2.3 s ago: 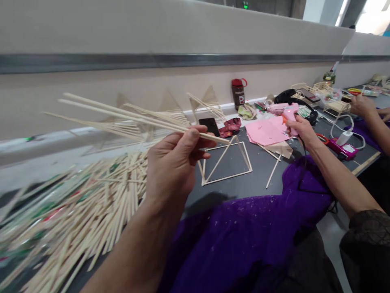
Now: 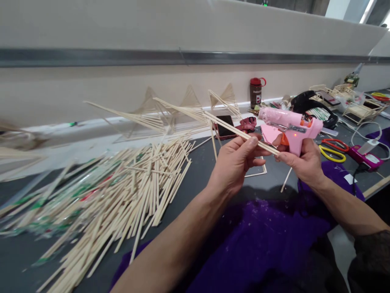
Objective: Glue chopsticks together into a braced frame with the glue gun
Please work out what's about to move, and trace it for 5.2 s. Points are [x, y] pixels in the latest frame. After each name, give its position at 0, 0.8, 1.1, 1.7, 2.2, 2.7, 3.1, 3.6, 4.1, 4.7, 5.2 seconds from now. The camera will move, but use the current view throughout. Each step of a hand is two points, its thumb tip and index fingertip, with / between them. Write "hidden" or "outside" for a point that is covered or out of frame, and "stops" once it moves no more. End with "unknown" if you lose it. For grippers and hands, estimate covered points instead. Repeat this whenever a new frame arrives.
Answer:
pink hot glue gun: [291, 127] [283, 138] [280, 142] [280, 143] [285, 135] [285, 136] [285, 136] [283, 137] [284, 137] [282, 139] [288, 136]
pair of wooden chopsticks: [241, 133] [186, 112] [190, 115] [193, 117] [202, 121] [208, 123] [208, 123] [203, 122] [200, 121] [193, 117] [191, 116]
left hand: [264, 136]/[260, 139] [224, 121]/[222, 125] [224, 121]/[222, 126] [223, 122]/[220, 127] [218, 126]/[221, 126] [218, 126]/[222, 126] [223, 127]/[224, 128] [220, 124]/[221, 125] [223, 123]/[222, 126] [222, 120]/[220, 127] [224, 127]/[219, 133]
right hand: [272, 153]/[279, 149] [274, 159]/[277, 162] [272, 163]/[274, 165] [273, 162]/[275, 167] [278, 157]/[281, 160] [280, 157]/[283, 161] [280, 157]/[285, 165] [278, 158]/[283, 167] [278, 158]/[283, 165] [276, 160]/[283, 169] [286, 158]/[285, 162]

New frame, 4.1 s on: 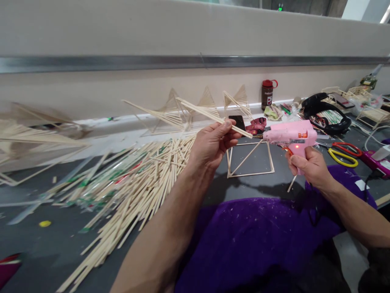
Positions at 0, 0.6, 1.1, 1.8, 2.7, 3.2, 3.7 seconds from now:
pair of wooden chopsticks: [216, 119] [210, 115] [210, 113] [215, 117] [208, 112] stops
left hand: [236, 121]/[235, 124] [236, 118]/[233, 125] [238, 125]/[233, 129] [237, 118]/[231, 125] [239, 121]/[236, 127] [235, 120]/[234, 126] [232, 115]/[228, 121]
right hand: [287, 157]/[291, 164] [284, 159]/[291, 169] [294, 157]/[293, 161] [298, 156]/[292, 159] [284, 162]/[290, 167] [283, 162]/[289, 166] [294, 149]/[289, 151]

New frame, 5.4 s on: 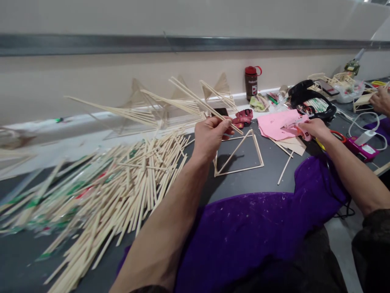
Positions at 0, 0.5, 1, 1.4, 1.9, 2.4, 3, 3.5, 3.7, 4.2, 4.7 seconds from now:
pair of wooden chopsticks: [207, 107] [229, 106] [236, 112] [238, 113] [244, 111] stops
left hand: [230, 121]/[232, 123] [245, 125]/[245, 129] stops
right hand: [298, 126]/[300, 131] [279, 128]/[279, 131] [257, 131]/[254, 132] [254, 130]/[252, 132] [244, 120]/[245, 123] [248, 118]/[245, 120] stops

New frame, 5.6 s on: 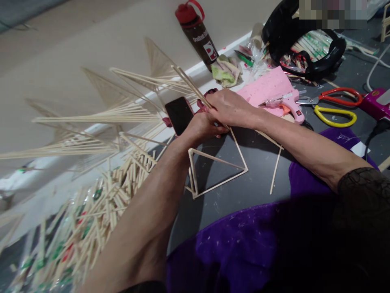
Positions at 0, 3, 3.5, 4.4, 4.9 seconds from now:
pair of wooden chopsticks: [203, 98] [207, 96] [213, 100] [209, 96] [206, 97]
right hand: [211, 108]/[209, 110] [217, 125]/[224, 130] [204, 80]/[220, 93] [214, 108]/[213, 112] [214, 109]/[212, 114]

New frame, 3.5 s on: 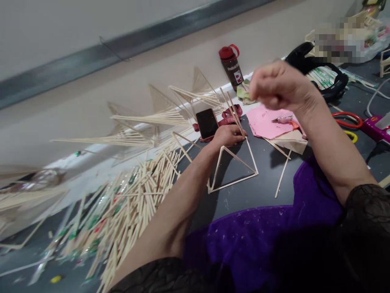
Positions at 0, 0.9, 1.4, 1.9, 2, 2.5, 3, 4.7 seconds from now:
left hand: [245, 137]/[246, 135] [242, 138]/[243, 138] [241, 138]/[241, 138] [241, 137]/[238, 138] [240, 137]/[238, 138] [240, 136]/[237, 137] [240, 138]/[239, 139] [244, 136]/[245, 134]
right hand: [240, 101]/[249, 109] [236, 119]/[234, 122] [236, 120]/[233, 124] [237, 121]/[234, 122] [237, 121]/[235, 122] [237, 122]/[235, 124] [237, 122]/[235, 124] [238, 124]/[234, 113]

